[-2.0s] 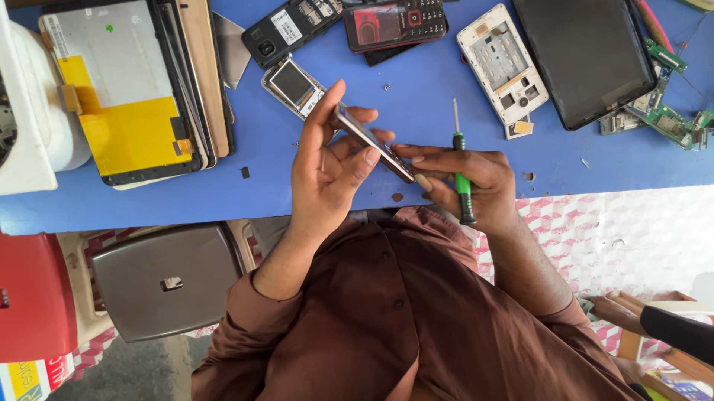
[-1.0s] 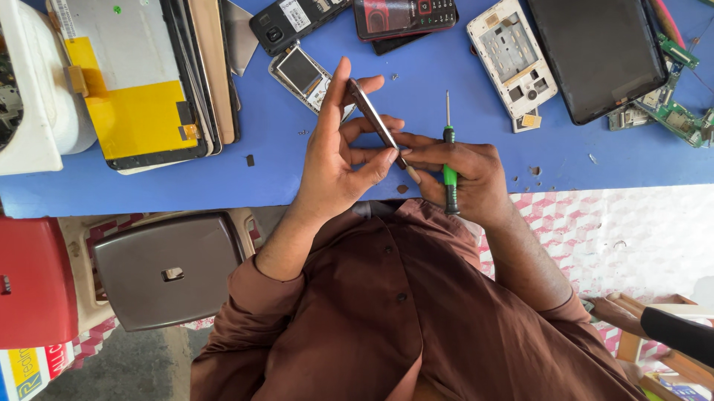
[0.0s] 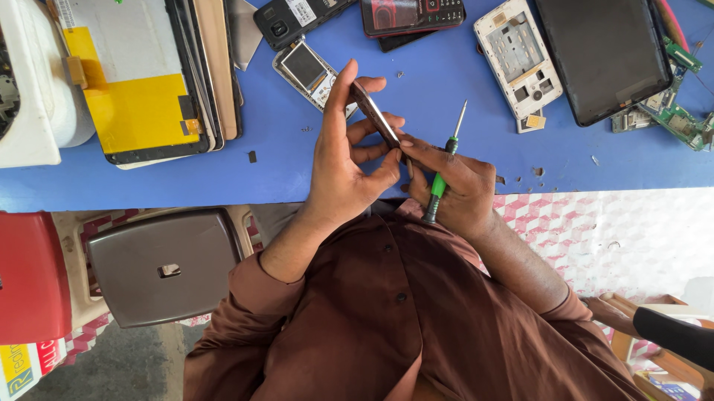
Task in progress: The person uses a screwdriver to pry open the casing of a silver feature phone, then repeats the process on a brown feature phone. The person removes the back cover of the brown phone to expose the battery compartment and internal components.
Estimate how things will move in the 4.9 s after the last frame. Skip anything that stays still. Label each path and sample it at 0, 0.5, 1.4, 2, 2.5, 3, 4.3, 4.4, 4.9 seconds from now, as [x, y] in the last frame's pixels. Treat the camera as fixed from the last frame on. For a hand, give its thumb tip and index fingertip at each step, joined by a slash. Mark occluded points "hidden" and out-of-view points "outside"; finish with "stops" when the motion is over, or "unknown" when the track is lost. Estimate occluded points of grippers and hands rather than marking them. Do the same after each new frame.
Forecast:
silver and brown feature phone: [377, 119] [376, 121] [365, 121] [367, 122] [367, 127] stops
green and black screwdriver: [446, 165] [445, 163] [474, 188] [461, 191] [463, 193] [463, 192] [440, 206] [438, 206] [479, 177]
left hand: [395, 156]/[350, 68] [392, 147]/[344, 71] [379, 136]/[327, 77] [386, 138]/[332, 77] [386, 138]/[328, 80] [393, 139]/[342, 87] [392, 137]/[349, 100] stops
right hand: [410, 159]/[409, 144] [408, 158]/[410, 139] [510, 188]/[448, 168] [472, 170]/[430, 168] [474, 174]/[433, 168] [472, 167]/[432, 166] [433, 178]/[418, 171] [425, 181]/[416, 173] [494, 148]/[446, 161]

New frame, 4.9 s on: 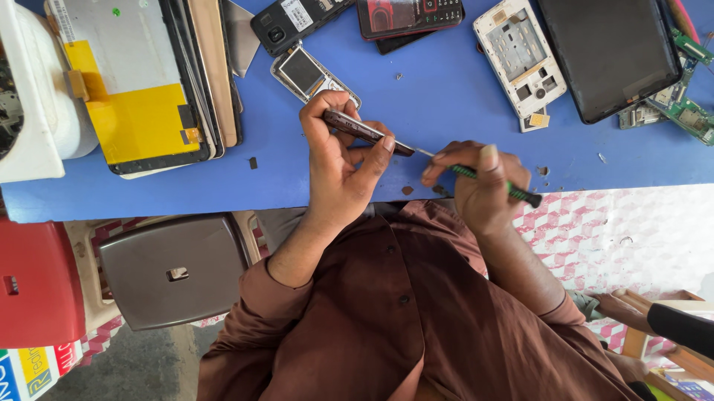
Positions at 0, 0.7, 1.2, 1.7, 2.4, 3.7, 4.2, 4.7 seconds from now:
silver and brown feature phone: [368, 133] [366, 134] [362, 132] [361, 120] [352, 127] [358, 135] [369, 136] [363, 133]
green and black screwdriver: [480, 177] [471, 186] [467, 172] [468, 119] [449, 94] [458, 104] stops
left hand: [389, 139]/[345, 97] [385, 143]/[342, 91] [374, 150]/[317, 67] [365, 130]/[325, 67] [348, 116]/[343, 73] [315, 103]/[384, 75] [328, 105]/[388, 88] [319, 94]/[381, 80]
right hand: [495, 148]/[446, 162] [467, 158]/[435, 164] [442, 152]/[443, 144] [453, 100]/[455, 89] [435, 85]/[438, 71] [439, 88]/[444, 78] stops

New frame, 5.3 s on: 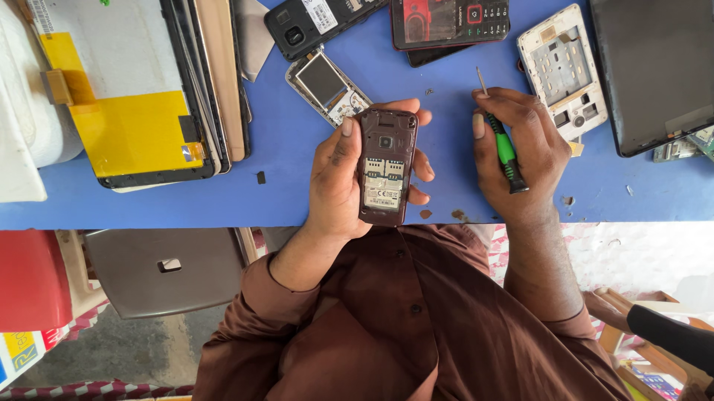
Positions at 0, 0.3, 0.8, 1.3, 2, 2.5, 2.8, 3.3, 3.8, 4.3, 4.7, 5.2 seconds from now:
silver and brown feature phone: [387, 167] [385, 164] [380, 164] [385, 167] [395, 163] [392, 149] [390, 147] [393, 145] [396, 144] [399, 150] [398, 155] [393, 155]
green and black screwdriver: [500, 134] [502, 135] [501, 139] [502, 139] [464, 232] [454, 221] [451, 220] [453, 220] [451, 222] [454, 228] [466, 228] [470, 222]
left hand: [341, 121]/[408, 110] [338, 119]/[404, 114] [332, 119]/[394, 124] [342, 121]/[389, 130] [356, 120]/[397, 139] [398, 143]/[394, 126] [391, 139]/[388, 122] [391, 137]/[394, 127] [387, 137]/[396, 129] [385, 147]/[397, 136] [390, 148]/[398, 134] [379, 138]/[394, 126]
right hand: [478, 114]/[487, 105] [480, 111]/[488, 105] [480, 117]/[485, 104] [483, 120]/[487, 107] [447, 209]/[450, 200] [438, 189]/[444, 183] [431, 185]/[438, 180] [435, 180]/[440, 172] [434, 186]/[439, 177] [433, 189]/[438, 181] [448, 202]/[454, 183] [452, 196]/[455, 181]

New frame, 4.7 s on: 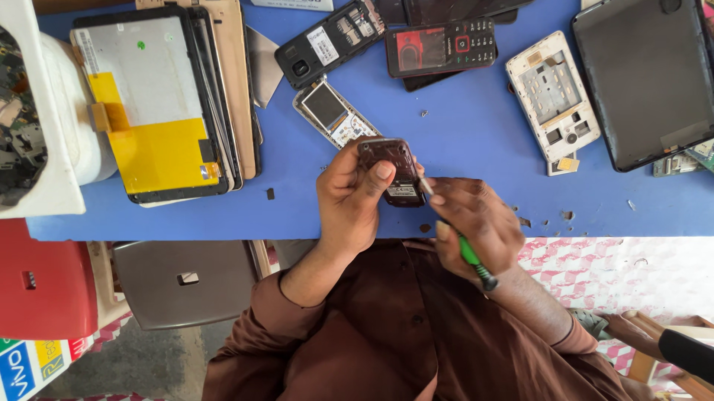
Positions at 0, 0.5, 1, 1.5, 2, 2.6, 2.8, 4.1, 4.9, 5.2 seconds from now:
green and black screwdriver: [457, 236] [461, 231] [474, 215] [502, 220] [507, 216] [514, 212] [512, 212] [476, 220] [463, 202] [464, 205]
left hand: [386, 165]/[394, 153] [376, 157]/[391, 147] [380, 157]/[398, 138] [375, 156]/[392, 127] [372, 156]/[387, 127] [373, 158]/[387, 124] [377, 160]/[387, 126] [383, 165]/[401, 126] [391, 163]/[406, 129] [391, 166]/[407, 132]
right hand: [440, 213]/[444, 195] [443, 207]/[446, 193] [459, 197]/[465, 170] [502, 234]/[502, 186] [503, 210]/[501, 181] [512, 196]/[502, 179] [507, 195]/[497, 179] [451, 187]/[463, 181] [442, 167]/[451, 167] [445, 166]/[452, 169]

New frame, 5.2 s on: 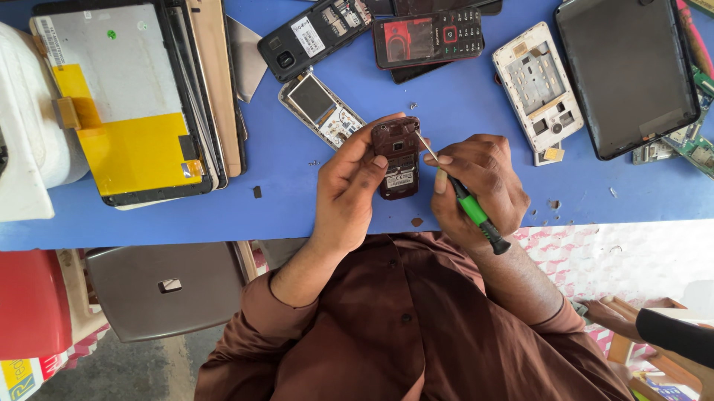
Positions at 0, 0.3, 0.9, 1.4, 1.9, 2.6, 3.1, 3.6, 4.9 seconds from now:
green and black screwdriver: [461, 194] [455, 195] [451, 192] [462, 195] [461, 192] [453, 212] [455, 216] [458, 212] [467, 212]
left hand: [384, 157]/[400, 121] [384, 157]/[398, 124] [382, 153]/[394, 121] [382, 153]/[391, 114] [391, 161]/[372, 98] [416, 193]/[381, 120] [421, 195]/[385, 122] [423, 192]/[384, 122] [409, 178]/[391, 124]
right hand: [440, 154]/[448, 157] [435, 156]/[442, 158] [434, 154]/[440, 160] [440, 164]/[451, 164] [436, 167]/[445, 162] [427, 196]/[439, 181] [427, 199]/[440, 184] [432, 192]/[444, 180] [446, 190]/[457, 177]

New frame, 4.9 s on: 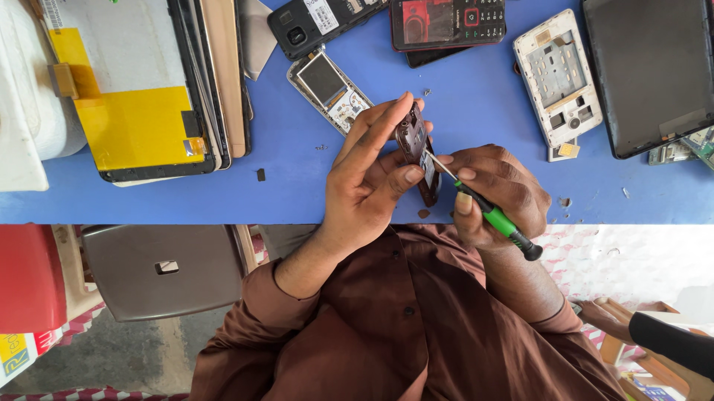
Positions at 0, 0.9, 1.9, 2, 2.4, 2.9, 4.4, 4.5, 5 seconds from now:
silver and brown feature phone: [419, 153] [423, 164] [426, 167] [427, 167] [429, 167] [418, 156] [404, 153] [405, 153] [411, 152]
green and black screwdriver: [483, 206] [481, 205] [496, 209] [498, 207] [506, 207] [516, 180] [483, 184] [483, 182] [486, 179]
left hand: [422, 167]/[407, 109] [428, 178]/[421, 126] [438, 186]/[433, 141] [439, 186]/[434, 141] [443, 188]/[440, 141] [412, 168]/[395, 108] [390, 166]/[377, 120] [392, 167]/[379, 123] [413, 171]/[387, 122]
right hand: [462, 182]/[474, 169] [458, 187]/[470, 171] [472, 184]/[470, 176] [474, 186]/[470, 175] [482, 188]/[471, 175] [497, 176]/[494, 150] [426, 192]/[452, 175] [426, 192]/[452, 175] [428, 189]/[458, 171]

